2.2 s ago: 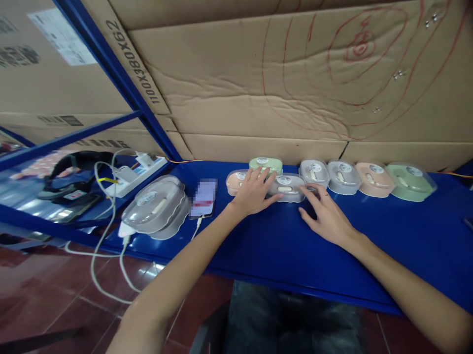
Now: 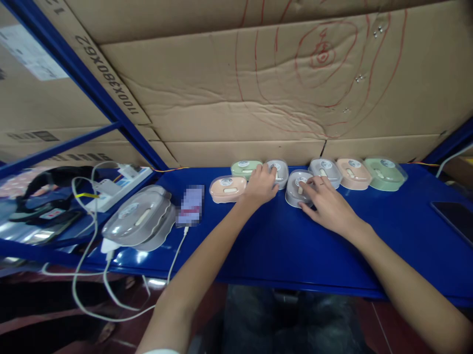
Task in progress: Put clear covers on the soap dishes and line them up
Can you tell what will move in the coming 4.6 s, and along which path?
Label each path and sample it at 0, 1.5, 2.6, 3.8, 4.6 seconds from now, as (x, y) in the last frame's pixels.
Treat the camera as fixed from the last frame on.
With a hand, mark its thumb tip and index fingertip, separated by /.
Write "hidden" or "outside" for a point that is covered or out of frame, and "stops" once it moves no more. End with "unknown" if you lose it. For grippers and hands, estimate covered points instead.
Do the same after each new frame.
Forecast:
green soap dish with clear cover: (245, 169) (247, 170) (221, 176) (227, 174) (228, 174)
pink soap dish with clear cover: (228, 189) (248, 195) (246, 189) (254, 174) (253, 175)
gray soap dish with clear cover: (299, 188) (302, 174) stops
left hand: (277, 184)/(275, 170) (243, 179)/(246, 166) (244, 186)/(241, 172) (261, 180)/(252, 163) (160, 220)/(139, 194)
right hand: (302, 200)/(298, 184) (282, 209)/(277, 183) (280, 212)/(277, 195) (284, 210)/(280, 196) (283, 213)/(280, 198)

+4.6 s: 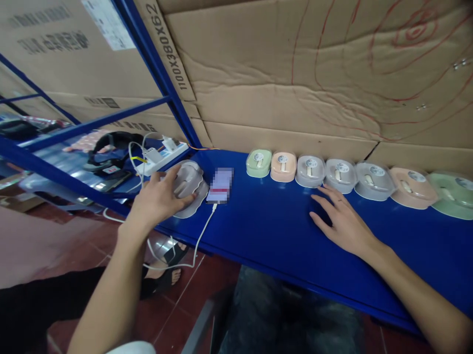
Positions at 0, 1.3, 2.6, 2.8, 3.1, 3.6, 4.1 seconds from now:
gray soap dish with clear cover: (182, 184) (260, 183) (258, 186) (255, 187) (251, 188) (248, 192) (248, 192)
gray soap dish with clear cover: (188, 206) (188, 206) (188, 206) (188, 206) (188, 206) (188, 206) (186, 194)
left hand: (194, 193)/(179, 166) (261, 195)/(257, 165) (271, 195)/(258, 174) (268, 191)/(256, 171) (263, 188)/(255, 171) (217, 179)/(202, 164) (198, 201)/(190, 181)

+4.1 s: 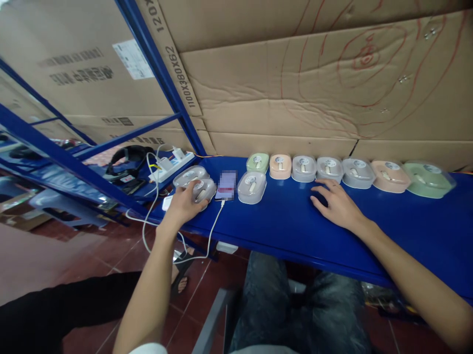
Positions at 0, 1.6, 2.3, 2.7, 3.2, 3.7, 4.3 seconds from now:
gray soap dish with clear cover: (198, 192) (278, 188) stops
gray soap dish with clear cover: (189, 176) (189, 176) (192, 179) (198, 167) (306, 191) (309, 194) (313, 199)
left hand: (207, 199)/(199, 183) (287, 198)/(279, 178) (201, 182)/(192, 163) (207, 171)/(191, 157) (317, 201)/(311, 177) (327, 201)/(310, 182) (333, 212)/(312, 185)
right hand: (312, 197)/(310, 191) (322, 188)/(320, 188) (320, 190)/(319, 190) (322, 188)/(320, 189) (340, 177)/(337, 181) (324, 186)/(325, 187) (322, 186)/(320, 185)

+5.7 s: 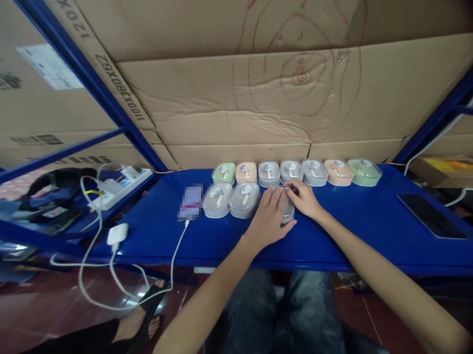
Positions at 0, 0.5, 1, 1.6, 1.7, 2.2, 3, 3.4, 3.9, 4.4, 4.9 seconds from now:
gray soap dish with clear cover: (279, 205) (273, 197) stops
left hand: (292, 220)/(285, 191) (289, 215)/(280, 189) (240, 216)/(238, 193) (244, 214)/(238, 191) (245, 215)/(238, 191) (244, 212)/(244, 193) stops
right hand: (284, 185)/(281, 186) (284, 186)/(282, 185) (275, 220)/(277, 193) (274, 212)/(276, 190) stops

